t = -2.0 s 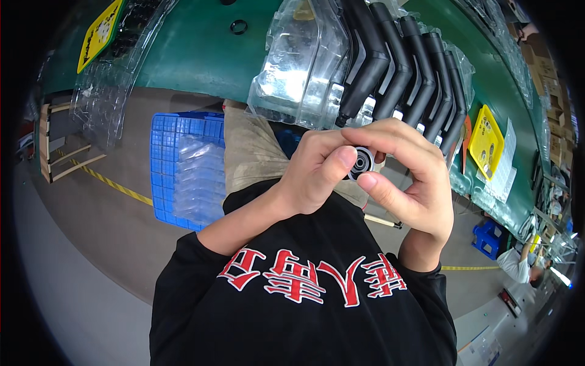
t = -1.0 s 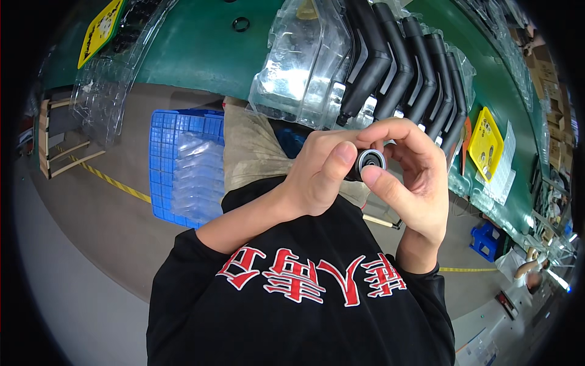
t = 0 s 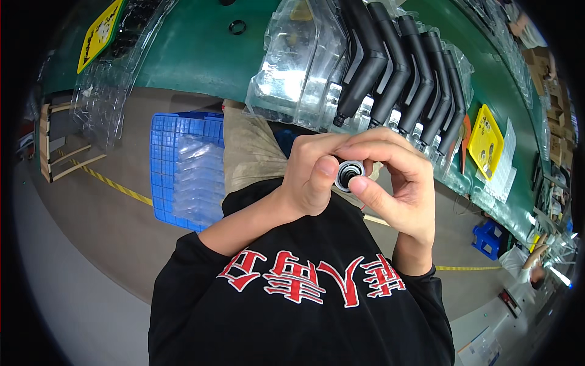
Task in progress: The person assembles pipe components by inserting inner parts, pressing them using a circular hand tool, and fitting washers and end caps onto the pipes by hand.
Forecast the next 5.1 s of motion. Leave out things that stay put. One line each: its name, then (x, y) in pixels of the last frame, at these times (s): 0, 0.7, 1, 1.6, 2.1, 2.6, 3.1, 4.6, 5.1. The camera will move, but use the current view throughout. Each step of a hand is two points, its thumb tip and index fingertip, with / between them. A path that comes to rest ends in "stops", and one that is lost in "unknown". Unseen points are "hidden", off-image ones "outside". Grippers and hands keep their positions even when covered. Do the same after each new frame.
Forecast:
black pipe with silver-rimmed end: (347, 176) (347, 175) (346, 176) (352, 158) (367, 163) (370, 165) (370, 169) (341, 151) (293, 154)
left hand: (333, 163)/(367, 166) (340, 165)/(361, 171) (340, 163)/(362, 171) (339, 129)/(360, 158) (369, 148)/(365, 173) (361, 150)/(365, 174) (366, 153)/(356, 178) (338, 152)/(349, 160) (317, 159)/(300, 156)

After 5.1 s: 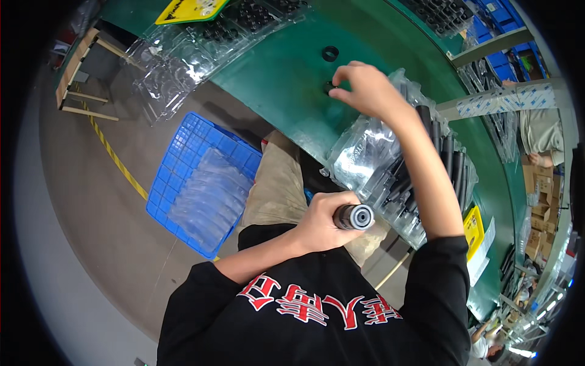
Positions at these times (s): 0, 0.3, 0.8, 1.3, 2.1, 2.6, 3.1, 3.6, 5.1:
black pipe with silver-rimmed end: (349, 217) (318, 203) (344, 193) (322, 196) (335, 187) (360, 207) (358, 209) (355, 214) (371, 218)
thin black ring: (330, 89) (349, 101) (391, 134) (379, 64) (413, 161) (429, 205) (418, 213) (408, 221) (406, 204)
black sleeve end cap: (330, 53) (330, 53) (330, 53) (330, 53) (374, 155) (393, 200) (384, 211) (381, 216) hidden
left hand: (365, 225)/(356, 220) (340, 207)/(328, 203) (360, 202)/(354, 194) (341, 202)/(327, 204) (349, 196)/(342, 186) (370, 219)/(364, 206) (372, 222)/(361, 210) (371, 229)/(367, 209) (387, 224)/(400, 204)
right hand: (339, 90)/(343, 86) (332, 80)/(337, 82) (402, 132)/(380, 119) (364, 41)/(353, 41) (378, 168)/(376, 136) (394, 220)/(393, 183) (374, 231)/(389, 195) (369, 236)/(386, 205) (406, 208)/(411, 187)

